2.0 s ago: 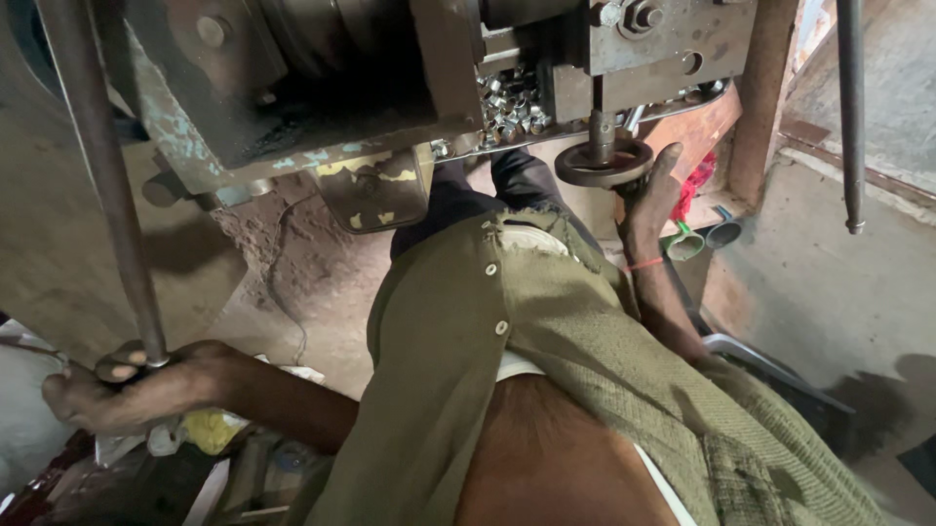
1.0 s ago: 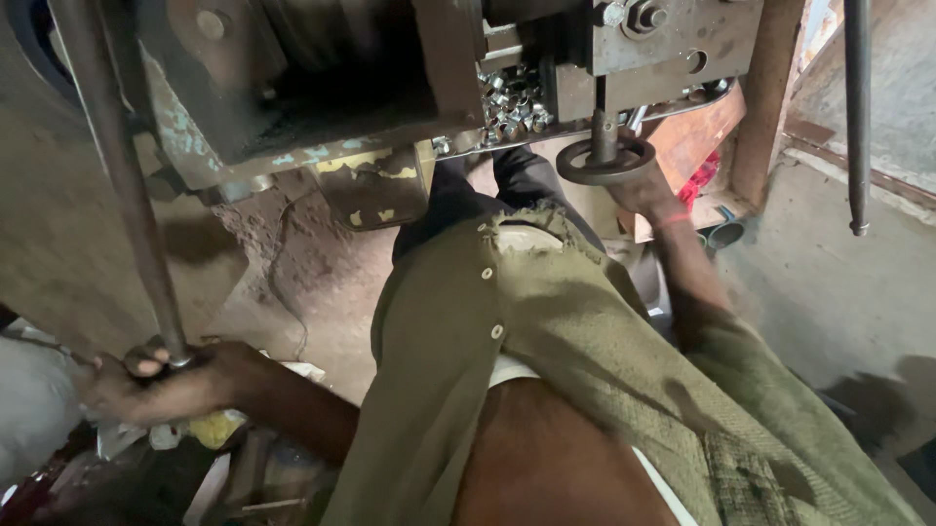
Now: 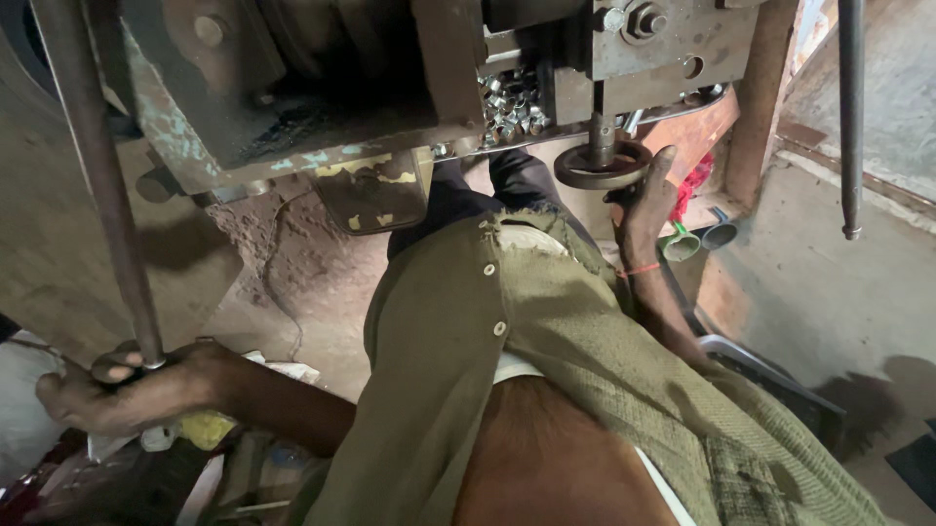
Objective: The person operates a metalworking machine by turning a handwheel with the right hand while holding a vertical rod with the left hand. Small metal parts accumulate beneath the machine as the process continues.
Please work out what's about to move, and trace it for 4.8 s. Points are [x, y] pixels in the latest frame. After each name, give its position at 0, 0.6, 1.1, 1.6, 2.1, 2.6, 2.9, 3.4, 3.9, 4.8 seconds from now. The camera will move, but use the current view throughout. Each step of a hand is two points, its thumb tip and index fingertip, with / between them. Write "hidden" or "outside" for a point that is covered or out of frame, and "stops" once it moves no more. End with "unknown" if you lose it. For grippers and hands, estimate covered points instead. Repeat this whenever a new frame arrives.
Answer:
left hand: [83, 403]/[47, 376] [113, 363]/[56, 384] [92, 371]/[75, 364] [71, 387]/[35, 370] [108, 367]/[63, 382] [107, 367]/[65, 379] [131, 361]/[67, 386] [129, 356]/[78, 378] [85, 405]/[43, 377] [82, 392]/[53, 377]
right hand: [674, 151]/[624, 148] [560, 166]/[571, 157] [564, 176]/[577, 167] [600, 170]/[598, 159] [664, 154]/[623, 147] [614, 158]/[597, 155] [613, 162]/[609, 154] [576, 162]/[575, 155] [575, 173]/[589, 151] [583, 158]/[581, 159]

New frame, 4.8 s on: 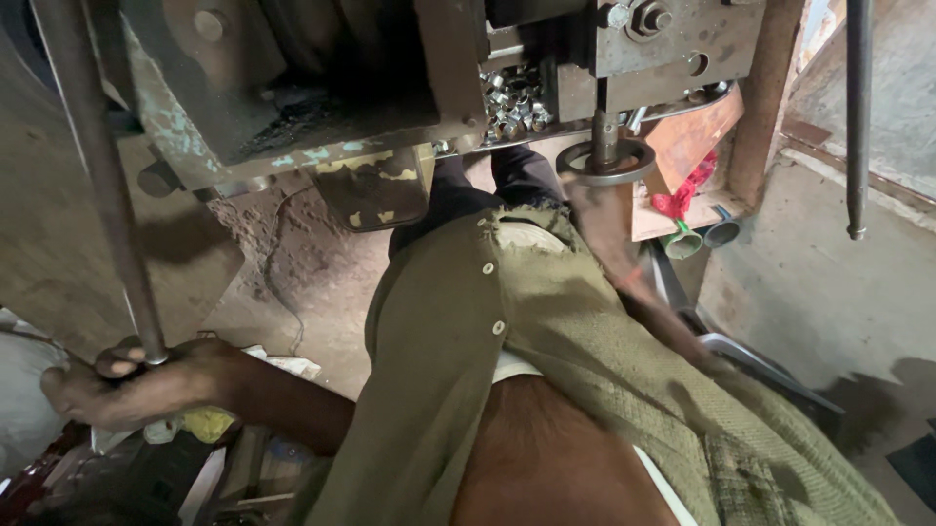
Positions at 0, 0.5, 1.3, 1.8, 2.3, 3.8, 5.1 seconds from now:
left hand: [81, 394]/[52, 378] [112, 358]/[65, 377] [60, 395]/[42, 366] [75, 388]/[51, 369] [64, 390]/[44, 363] stops
right hand: [583, 158]/[582, 159] [575, 178]/[584, 158] [575, 172]/[580, 165] [678, 140]/[623, 143] [582, 163]/[586, 153] [672, 148]/[627, 140] [565, 171]/[572, 155]

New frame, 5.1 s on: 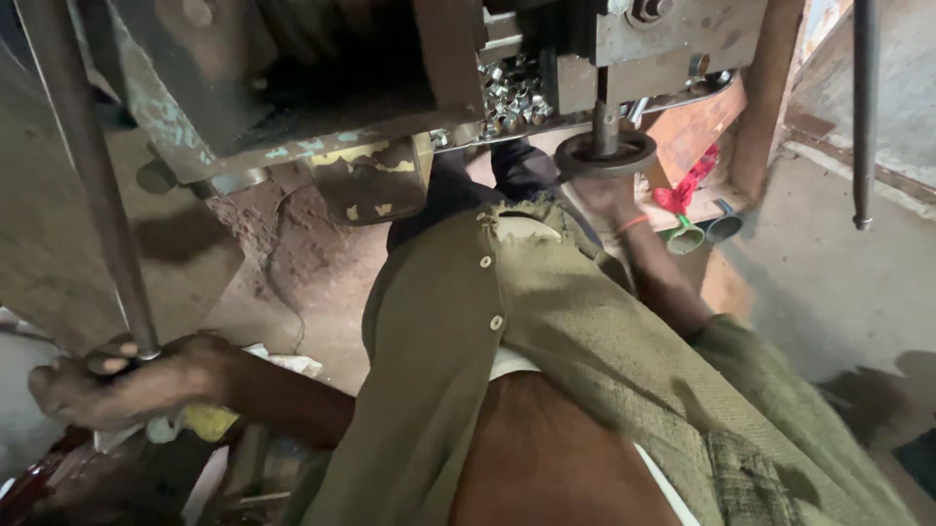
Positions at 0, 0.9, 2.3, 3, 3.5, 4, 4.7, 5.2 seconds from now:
long steel lever rod: [102, 177] [93, 177] [96, 175] [99, 177] [102, 193] [137, 215] [123, 215] [130, 209]
left hand: [60, 385]/[46, 359] [46, 394]/[37, 360] [54, 389]/[31, 364] [59, 389]/[36, 363] [107, 376]/[54, 371] [107, 366]/[79, 359] [92, 389]/[79, 351] [88, 400]/[120, 356]
right hand: [568, 163]/[574, 145] [677, 131]/[621, 131] [600, 164]/[598, 146] [675, 135]/[622, 132] [560, 161]/[562, 150] [581, 167]/[568, 163] [577, 164]/[577, 154] [668, 140]/[614, 135]

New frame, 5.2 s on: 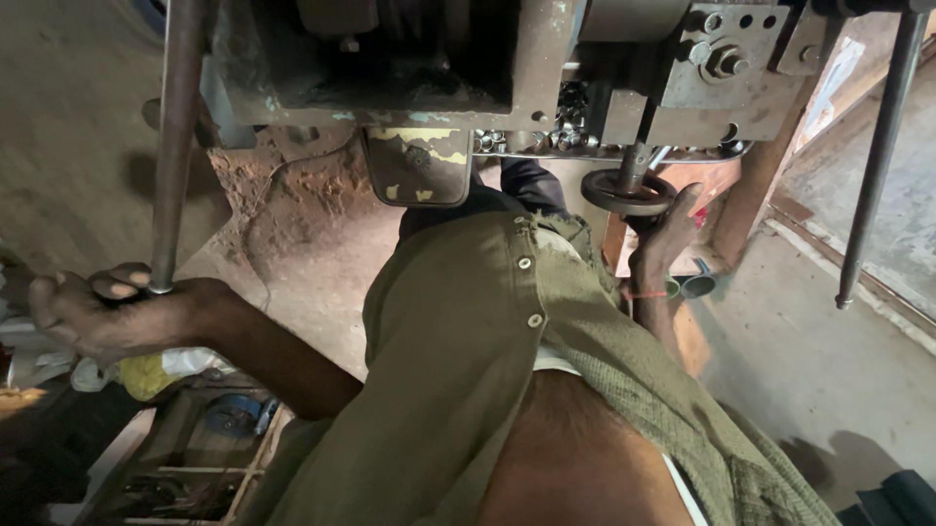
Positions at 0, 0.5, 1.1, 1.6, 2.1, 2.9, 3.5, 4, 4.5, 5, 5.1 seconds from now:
long steel lever rod: [174, 145] [161, 143] [156, 116] [140, 110] [139, 109] [127, 91] [133, 106] [127, 102] [112, 96] [133, 96] [137, 96]
left hand: [88, 330]/[122, 293] [96, 306]/[50, 286] [124, 293]/[60, 303] [40, 321]/[18, 289] [45, 326]/[25, 290] [43, 300]/[23, 281] [36, 318]/[24, 284] [36, 307]/[15, 282] [19, 308]/outside [45, 302]/[24, 277] [45, 303]/[26, 278]
right hand: [696, 188]/[643, 176] [578, 189]/[590, 183] [597, 193]/[592, 180] [617, 204]/[625, 184] [698, 191]/[650, 177] [615, 217]/[612, 205] [585, 207]/[594, 190] [623, 201]/[604, 203] [679, 190]/[631, 182] [630, 208]/[631, 182] [613, 219]/[615, 195]

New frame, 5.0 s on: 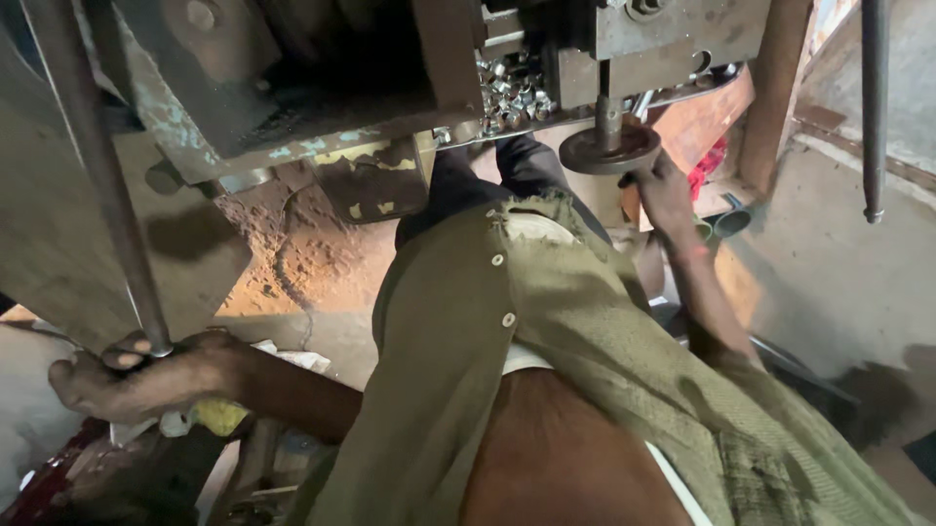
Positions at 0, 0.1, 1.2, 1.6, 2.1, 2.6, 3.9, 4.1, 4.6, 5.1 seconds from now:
left hand: [73, 380]/[55, 360] [73, 381]/[56, 360] [69, 389]/[60, 361] [71, 394]/[56, 366] [71, 387]/[56, 360] [75, 382]/[81, 353] [70, 390]/[61, 362] [69, 383]/[58, 357] [78, 394]/[72, 362] [70, 394]/[53, 366]
right hand: [622, 170]/[620, 141] [606, 185]/[604, 158] [631, 157]/[610, 164] [684, 128]/[631, 130] [616, 154]/[609, 143] [577, 157]/[584, 142] [581, 157]/[591, 145] [601, 155]/[601, 152] [579, 152]/[589, 131] [584, 165]/[592, 149]

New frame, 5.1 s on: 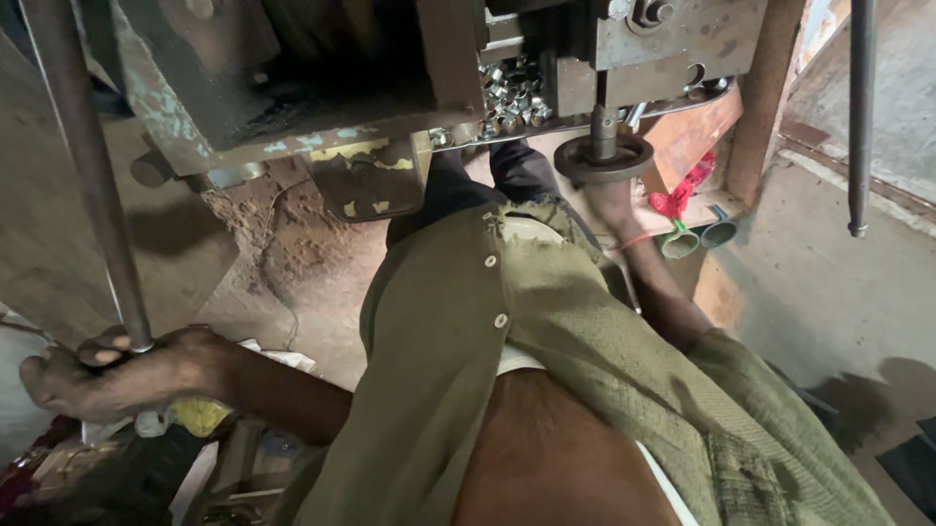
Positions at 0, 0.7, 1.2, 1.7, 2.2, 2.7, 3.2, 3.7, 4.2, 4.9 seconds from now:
long steel lever rod: [97, 174] [92, 171] [93, 168] [98, 166] [98, 171] [101, 172] [98, 170] [116, 178] [99, 174] [101, 176]
left hand: [46, 385]/[29, 355] [52, 386]/[31, 355] [48, 376]/[30, 350] [53, 378]/[44, 344] [48, 379]/[30, 359] [53, 385]/[34, 352] [56, 382]/[31, 353] [91, 398]/[50, 372] [46, 383]/[36, 353] [61, 389]/[36, 354]
right hand: [580, 166]/[588, 150] [682, 139]/[628, 137] [620, 156]/[614, 154] [580, 157]/[579, 143] [580, 168]/[584, 151] [680, 136]/[626, 135] [582, 163]/[582, 151] [581, 163]/[581, 153] [596, 165]/[595, 154] [685, 138]/[628, 138]

